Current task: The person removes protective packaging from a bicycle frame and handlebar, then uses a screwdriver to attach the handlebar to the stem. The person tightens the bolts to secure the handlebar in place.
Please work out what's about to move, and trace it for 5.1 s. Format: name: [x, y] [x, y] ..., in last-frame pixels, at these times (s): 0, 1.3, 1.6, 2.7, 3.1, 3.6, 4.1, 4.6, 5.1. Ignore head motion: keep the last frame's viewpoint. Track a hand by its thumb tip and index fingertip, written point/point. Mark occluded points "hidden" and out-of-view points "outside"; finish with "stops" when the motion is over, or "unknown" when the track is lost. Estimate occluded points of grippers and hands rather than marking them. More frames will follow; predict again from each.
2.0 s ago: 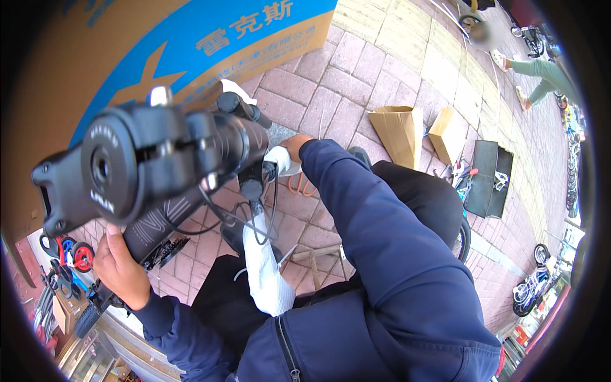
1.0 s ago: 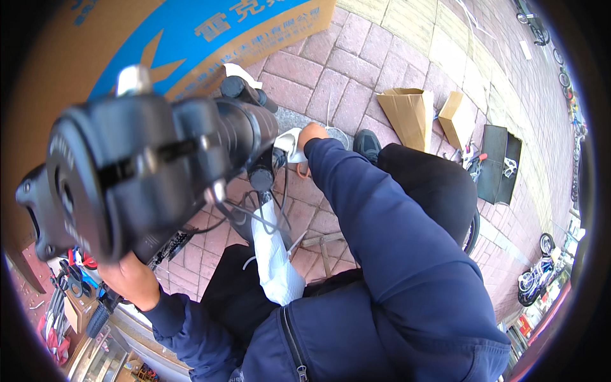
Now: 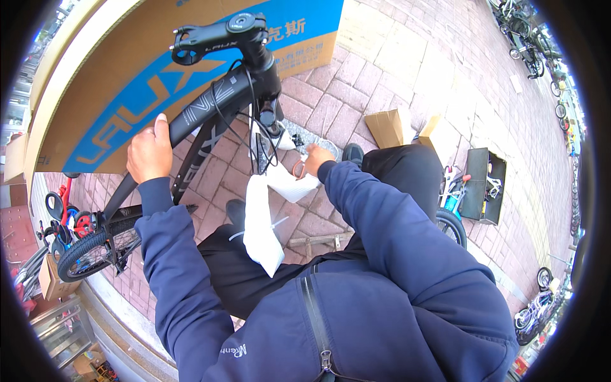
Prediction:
black bicycle frame: [181, 126] [183, 132] [188, 133] [176, 158] [173, 159] [170, 160] [150, 163] stops
white foam wrapping sheet: [289, 181] [296, 185] [335, 125] [164, 7] outside hidden hidden hidden hidden
strip of white tape: hidden hidden hidden hidden hidden outside [147, 109] [151, 95] [136, 115]
left hand: [161, 115]/[157, 134] [160, 120]/[159, 141] [168, 119]/[167, 140] [186, 123]/[181, 147] [187, 121]/[182, 145] [183, 121]/[179, 138] [145, 119]/[160, 113] [134, 127]/[145, 116] [135, 129]/[142, 117]
right hand: [307, 161]/[308, 153] [303, 181]/[307, 180] [347, 93]/[342, 92] unknown

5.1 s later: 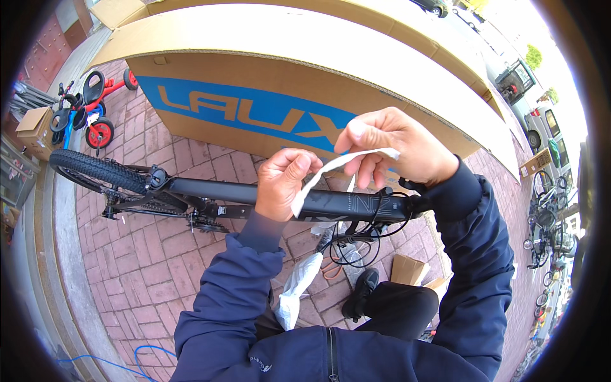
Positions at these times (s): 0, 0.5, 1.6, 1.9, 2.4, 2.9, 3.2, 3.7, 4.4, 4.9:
black bicycle frame: [256, 195] [256, 195] [256, 195] [256, 195] [256, 195] [256, 195] [256, 195] [256, 195] [275, 193] [276, 183]
strip of white tape: [334, 164] [335, 169] [434, 61] [423, 55] [424, 56] [427, 48] [433, 52] hidden hidden hidden
left hand: [305, 162]/[313, 156] [326, 176]/[328, 172] [315, 170]/[323, 160] [314, 169]/[323, 160] unknown
right hand: [349, 127]/[346, 156] [327, 147]/[340, 155] [439, 61]/[437, 61] [438, 67]/[433, 64] [448, 72]/[438, 68] [447, 64]/[449, 75] [446, 75]/[448, 83] [445, 144]/[450, 138] [401, 174]/[419, 151] [347, 265]/[344, 267]

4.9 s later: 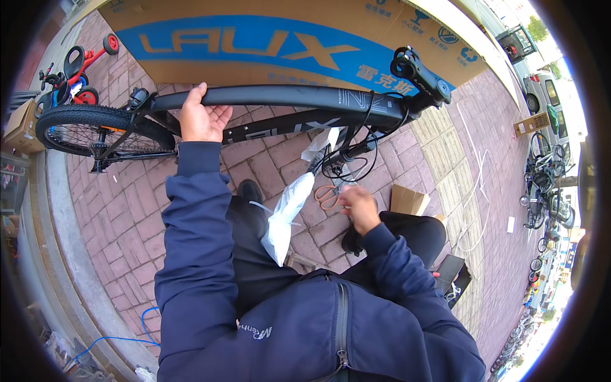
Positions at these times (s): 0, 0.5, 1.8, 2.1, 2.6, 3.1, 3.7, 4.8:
black bicycle frame: [263, 95] [275, 100] stops
black handlebar: [318, 162] [313, 168] [307, 176] [313, 175] [308, 172] stops
white padded wrapping sleeve: [285, 218] [283, 221] [317, 235] [317, 237] [318, 236] [332, 242] [324, 242] [356, 263]
white zip tie: [274, 214] [274, 214] [321, 249] [328, 249] [386, 273] [380, 241] hidden hidden
left hand: [201, 82]/[210, 89] [279, 130]/[274, 144] [312, 175]/[312, 184] [318, 178]/[317, 188] [312, 176]/[313, 183] [314, 185]/[311, 183] [319, 189]/[315, 186] [311, 187]/[314, 183]
right hand: [345, 188]/[341, 190] [296, 186]/[301, 180] [329, 247]/[320, 244] [330, 253]/[330, 250] [327, 269]/[341, 263] [349, 243]/[353, 235] [310, 213]/[315, 205] [384, 308]/[381, 311]

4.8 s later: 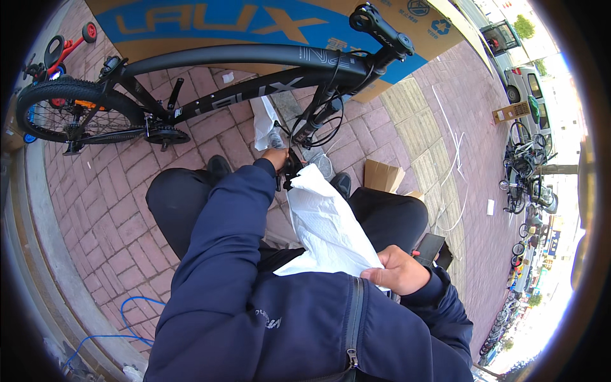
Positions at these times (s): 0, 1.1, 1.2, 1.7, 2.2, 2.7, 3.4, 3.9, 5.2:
black bicycle frame: [234, 54] [234, 54] [234, 54] [234, 54] [233, 49] [231, 44] [209, 54] [209, 59] [233, 63]
white padded wrapping sleeve: [327, 229] [451, 238] [486, 193] outside hidden hidden hidden hidden hidden
white zip tie: hidden [501, 314] [539, 285] [445, 12] outside hidden hidden hidden hidden
left hand: [281, 162]/[284, 158] [283, 157]/[283, 157] [285, 151]/[283, 161] [255, 92]/[270, 88] [239, 73]/[248, 71] [239, 67]/[251, 66] [182, 57]/[186, 57] [169, 57]/[185, 56] [162, 121]/[156, 124]
right hand: [362, 277]/[359, 282] [486, 326]/[479, 316] [521, 299]/[512, 266] outside outside outside [377, 50]/[390, 34] [383, 44]/[394, 33] [397, 47]/[405, 38]

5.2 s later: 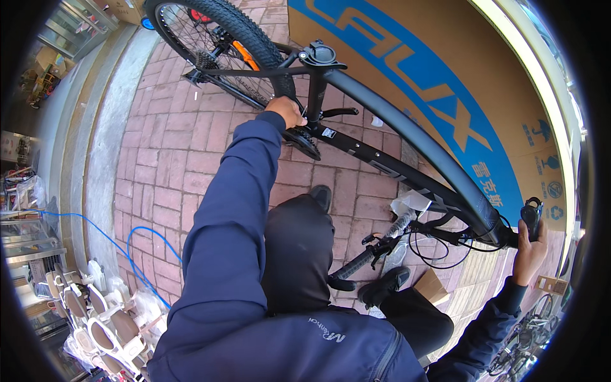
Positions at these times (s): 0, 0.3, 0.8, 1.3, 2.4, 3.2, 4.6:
black bicycle frame: [411, 134] [412, 131] [420, 136] [427, 153] [409, 150] [491, 186] [438, 156]
round black plastic axle protector: hidden hidden [194, 78] [192, 81] [243, 160] hidden hidden
left hand: [305, 123]/[295, 120] [302, 127]/[293, 119] [203, 83]/[181, 77] [201, 88]/[182, 85] [239, 166]/[248, 144] [467, 157]/[451, 163] [356, 68]/[366, 77]
right hand: [525, 222]/[533, 216] [524, 221]/[532, 216] [528, 230]/[538, 224] [531, 237]/[543, 231] [522, 233]/[532, 225] [511, 208]/[523, 209] [374, 240]/[375, 238]

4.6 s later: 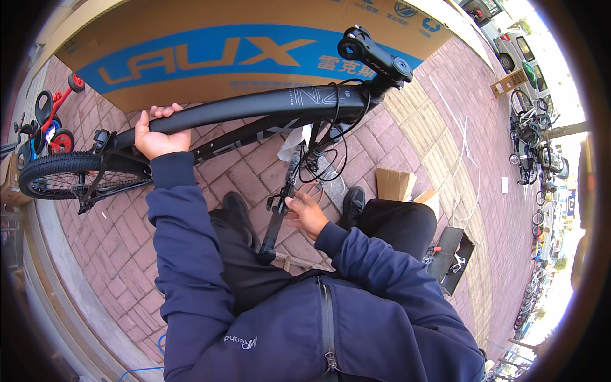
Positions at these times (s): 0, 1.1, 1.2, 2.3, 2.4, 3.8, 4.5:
black bicycle frame: [234, 108] [223, 112] [218, 113] [234, 123] [236, 121] [226, 111] [229, 112]
left hand: [143, 112]/[152, 111] [128, 120]/[137, 118] [126, 121]/[135, 119] [140, 123]/[152, 120] [141, 123]/[153, 120] [140, 120]/[155, 113] [147, 115]/[158, 112]
right hand: [287, 200]/[296, 195] [357, 171]/[360, 164] [346, 182]/[351, 176] outside outside [407, 58]/[403, 50] [299, 229]/[291, 205]

